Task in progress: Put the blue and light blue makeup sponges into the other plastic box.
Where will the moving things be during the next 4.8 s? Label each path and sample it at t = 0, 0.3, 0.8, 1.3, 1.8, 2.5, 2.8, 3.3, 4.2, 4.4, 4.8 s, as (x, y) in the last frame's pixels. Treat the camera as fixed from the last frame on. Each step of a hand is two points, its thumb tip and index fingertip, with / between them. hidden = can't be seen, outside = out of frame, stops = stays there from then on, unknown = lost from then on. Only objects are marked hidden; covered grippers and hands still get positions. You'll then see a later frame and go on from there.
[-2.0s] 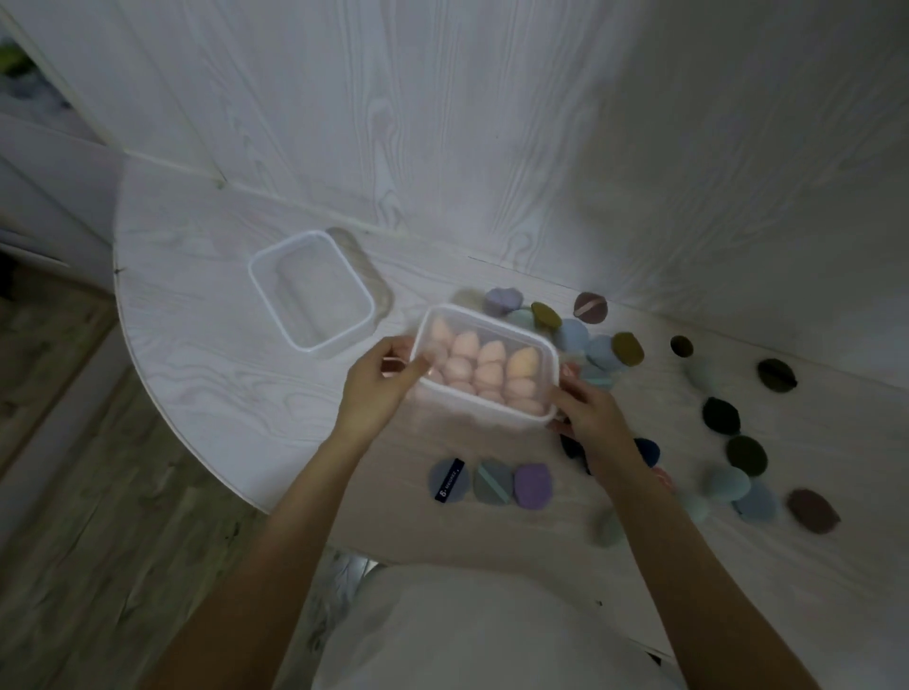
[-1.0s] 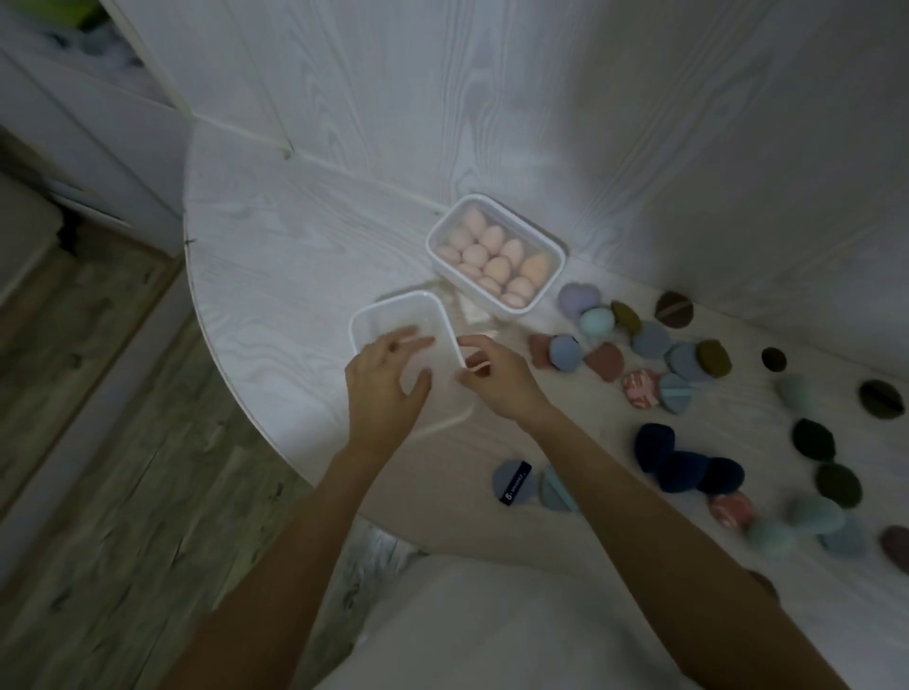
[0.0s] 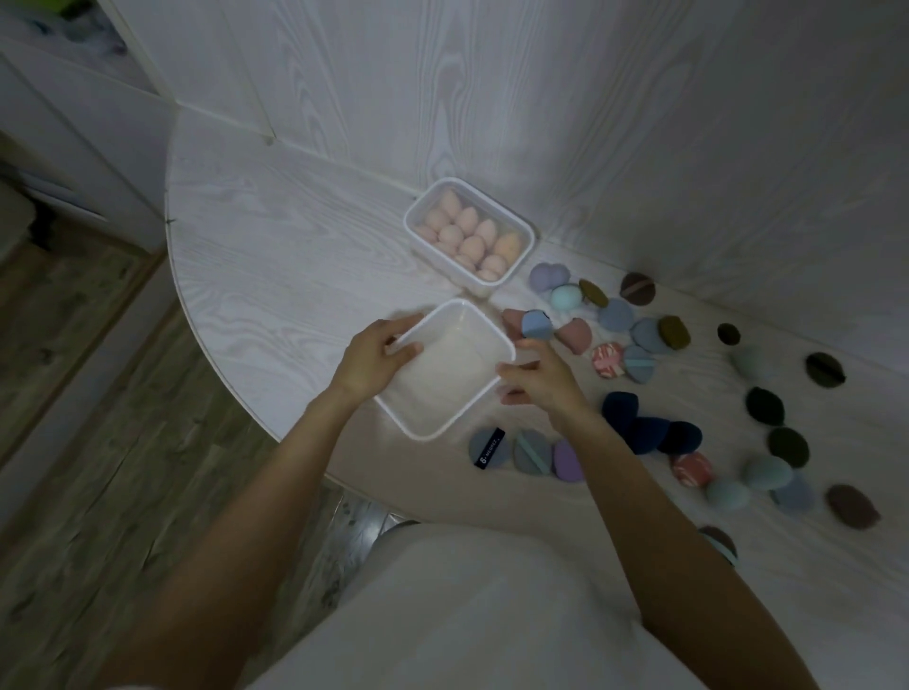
clear plastic box with white-rimmed hinged lid: (445, 370) (453, 354) (443, 353) (442, 346) (437, 340) stops
navy blue makeup sponge: (619, 410) (619, 410) (619, 410) (619, 410) (619, 410) (619, 410) (619, 410) (571, 349) (413, 345) (409, 348) (405, 345)
navy blue makeup sponge: (646, 434) (646, 434) (646, 434) (646, 434) (646, 434) (646, 434) (646, 434) (635, 417) (449, 350) (433, 355) (431, 359)
left hand: (420, 342)/(421, 316) (375, 321)/(385, 316) (379, 364)/(380, 317) (376, 346)/(372, 307) (494, 359)/(503, 330) (579, 296)/(574, 265) (646, 399)/(632, 366) (579, 371)/(577, 328) (390, 354)/(417, 332) (397, 357)/(415, 338) (410, 354)/(417, 327)
right hand: (497, 362)/(518, 340) (519, 326)/(503, 324) (507, 253)/(507, 231) (528, 266)/(530, 241) (583, 423)/(572, 416) (650, 348)/(640, 337) (669, 380)/(669, 373) (628, 440)/(648, 404) (467, 359)/(459, 340) (440, 362)/(443, 346) (437, 375)/(436, 354)

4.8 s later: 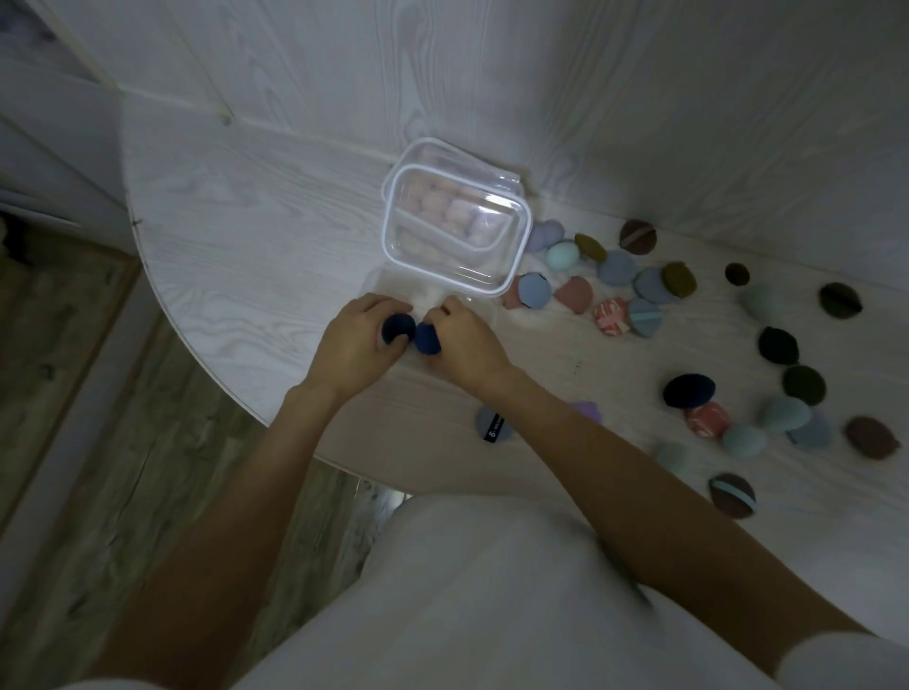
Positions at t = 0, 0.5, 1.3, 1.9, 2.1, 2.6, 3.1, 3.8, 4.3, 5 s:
clear plastic box with white-rimmed hinged lid: (429, 319) (434, 326) (520, 339) stops
navy blue makeup sponge: (398, 329) (411, 337) (499, 350) (501, 355) hidden hidden hidden (484, 348) stops
navy blue makeup sponge: (428, 337) (531, 354) (531, 354) (531, 354) (530, 354) (523, 352) (522, 352) (517, 348) stops
navy blue makeup sponge: (689, 390) (689, 390) (649, 361) (587, 340) (585, 341) (547, 341) (547, 350) (560, 350) stops
pale mint-blue makeup sponge: (743, 440) (743, 440) (743, 440) (743, 440) (743, 440) (743, 440) (743, 440) (743, 440) (743, 440) (763, 392)
pale mint-blue makeup sponge: (784, 413) (784, 413) (784, 413) (784, 413) (784, 413) (784, 413) (784, 413) (784, 413) (784, 413) (805, 427)
left hand: (403, 337)/(407, 308) (428, 389)/(442, 374) (536, 398)/(537, 384) (519, 367)/(524, 339) (518, 373)/(531, 349) (508, 368)/(524, 347) (510, 368)/(528, 344) (591, 359)/(601, 340) (766, 399)/(769, 366) (769, 403)/(772, 373)
right hand: (435, 354)/(431, 333) (547, 359)/(541, 340) (641, 363)/(654, 330) (600, 331)/(585, 284) (572, 351)/(579, 321) (562, 373)/(562, 349) (560, 352)/(556, 337) (651, 369)/(646, 348) (804, 452)/(821, 421) (826, 417)/(827, 396)

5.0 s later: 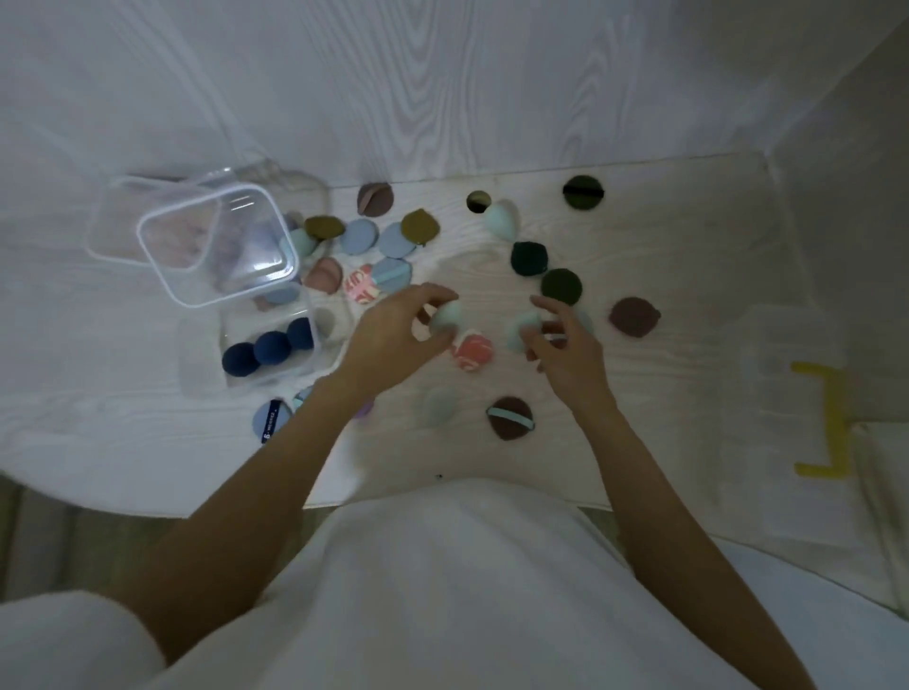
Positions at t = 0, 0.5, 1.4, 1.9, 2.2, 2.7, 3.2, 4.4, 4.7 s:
pale mint-blue makeup sponge: (447, 319) (188, 375) (202, 391) (215, 390) (200, 396) (213, 396) (218, 396) hidden hidden
pale mint-blue makeup sponge: (524, 334) (306, 342) (229, 333) (242, 332) (242, 332) (254, 381) (263, 384) (304, 367) (304, 367)
pale mint-blue makeup sponge: (436, 407) (436, 407) (436, 407) (436, 407) (436, 407) (436, 407) (436, 407) (296, 347) (318, 346)
left hand: (453, 327)/(454, 297) (185, 377)/(194, 352) (193, 398)/(208, 378) (201, 386)/(219, 376) (204, 396)/(209, 384) (221, 415)/(219, 370) (226, 407)/(221, 369) (248, 407)/(245, 378) (258, 403)/(260, 345)
right hand: (524, 320)/(528, 299) (306, 336)/(299, 323) (225, 322)/(226, 326) (235, 323)/(233, 325) (234, 324)/(234, 325) (228, 371)/(233, 366) (230, 364)/(246, 372) (274, 364)/(273, 337) (295, 341)/(296, 330)

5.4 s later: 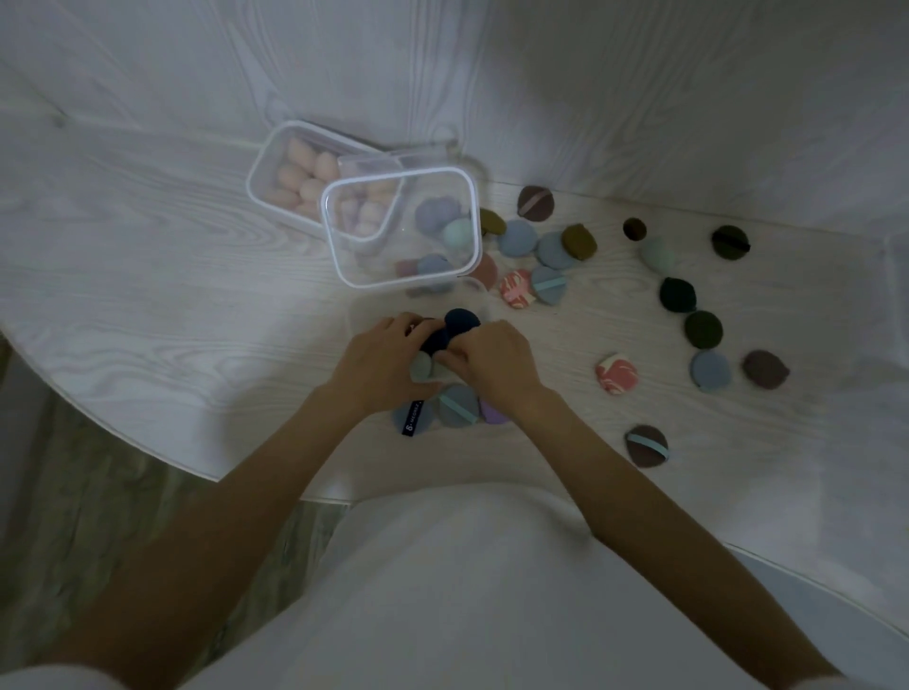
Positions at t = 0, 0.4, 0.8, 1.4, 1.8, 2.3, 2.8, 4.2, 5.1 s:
clear plastic box with white-rimmed hinged lid: (422, 330) (451, 330) (469, 323) stops
pale mint-blue makeup sponge: (446, 364) (408, 356) stops
pale mint-blue makeup sponge: (658, 255) (658, 255) (608, 287) (529, 338) (521, 340) (511, 342) (439, 344) stops
light blue makeup sponge: (457, 233) (457, 233) (457, 233) (457, 233) (457, 233) (457, 233) (458, 235) (397, 303) (397, 303)
lavender makeup sponge: (438, 215) (438, 215) (438, 215) (438, 215) (438, 215) (438, 215) (438, 215) (429, 210) (356, 307)
left hand: (443, 386)/(440, 318) (479, 383)/(462, 324) (508, 364)/(493, 304) (504, 371)/(488, 315) (500, 373)/(481, 322) (487, 383)/(467, 331) (423, 373)/(397, 319) (410, 379)/(380, 318) (328, 359)/(298, 321)
right hand: (439, 344)/(452, 353) (615, 314)/(615, 293) (653, 263)/(654, 238) (554, 338)/(543, 335) (543, 365)/(538, 349) (508, 326)/(508, 318) (466, 248)/(463, 219) (466, 221)/(438, 202) (377, 330)/(358, 311)

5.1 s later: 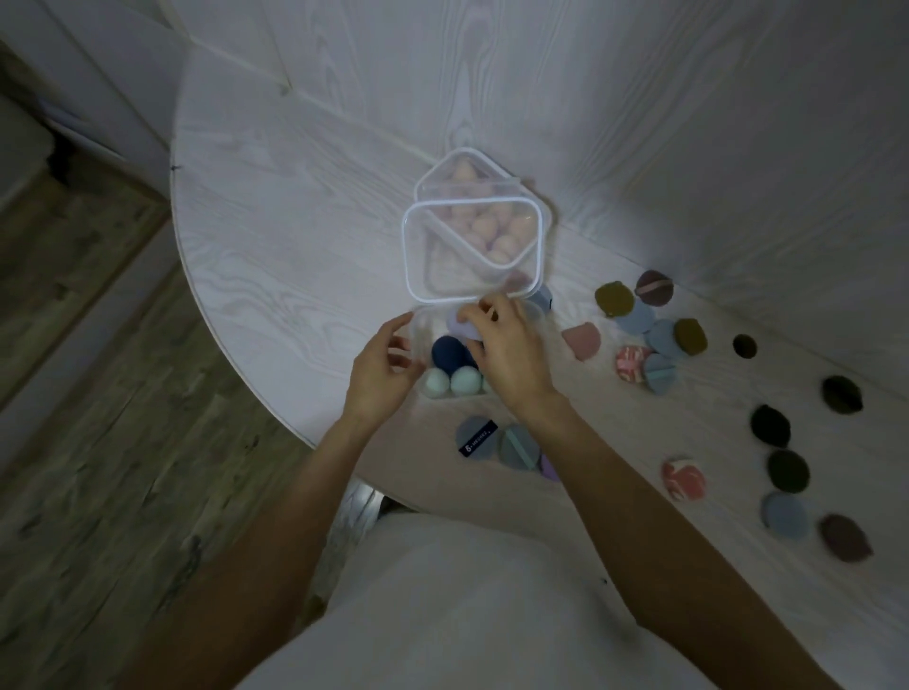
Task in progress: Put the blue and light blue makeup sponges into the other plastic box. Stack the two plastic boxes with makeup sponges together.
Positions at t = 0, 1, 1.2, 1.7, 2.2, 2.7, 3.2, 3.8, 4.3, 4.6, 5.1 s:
clear plastic box with white-rimmed hinged lid: (477, 350) (475, 349) (481, 356) (480, 351) (473, 349) (488, 192) (475, 187) stops
long clear storage box with yellow handle: outside outside outside outside outside outside outside outside (872, 631) (861, 627) (893, 630)
left hand: (427, 357)/(416, 315) (412, 270)/(407, 244) (410, 246)/(425, 245) (452, 385)/(411, 311) (444, 376)/(417, 333) (466, 203)/(451, 153) (553, 248)/(551, 222) (897, 638)/(887, 615) (829, 599)/(800, 594) (820, 594)/(789, 586) (839, 568)/(782, 554)
right hand: (478, 348)/(469, 325) (542, 251)/(568, 239) (568, 245)/(561, 252) (508, 402)/(540, 343) (504, 408)/(529, 339) (531, 230)/(564, 187) (608, 353)/(614, 322) outside outside/(887, 635) outside/(873, 664) outside

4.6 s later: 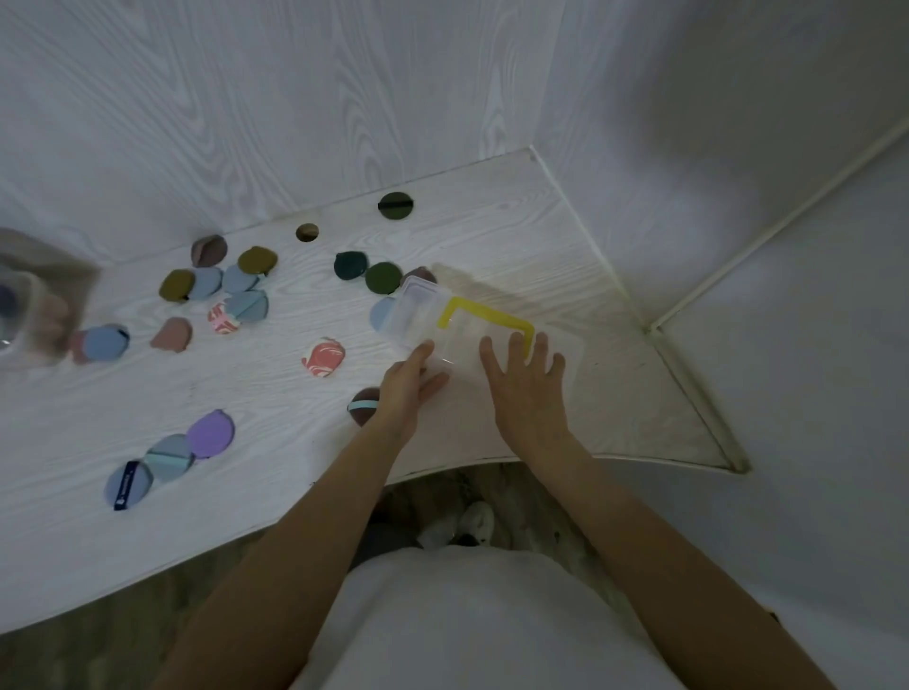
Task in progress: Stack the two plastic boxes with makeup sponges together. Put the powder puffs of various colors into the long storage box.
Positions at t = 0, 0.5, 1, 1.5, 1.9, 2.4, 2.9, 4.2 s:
long clear storage box with yellow handle: (483, 339) (467, 326) (519, 339) (512, 334) stops
pink and white patterned powder puff: (223, 316) (223, 316) (223, 316) (223, 316) (223, 316) (229, 315) (192, 320) (446, 280)
pink and white patterned powder puff: (324, 357) (324, 357) (324, 357) (324, 357) (324, 357) (323, 360) (389, 357) (465, 283)
left hand: (433, 346)/(434, 358) (411, 321)/(414, 342) (468, 329)/(427, 309) (436, 329)/(435, 317) (249, 384)/(242, 370) (220, 315)/(208, 292) (184, 330)/(175, 325) (456, 282)/(448, 277)
right hand: (513, 402)/(502, 355) (512, 371)/(500, 316) (585, 304)/(603, 255) (500, 364)/(514, 329) (352, 396)/(342, 362) (309, 363)/(317, 341) (383, 352)/(385, 348) (469, 276)/(464, 275)

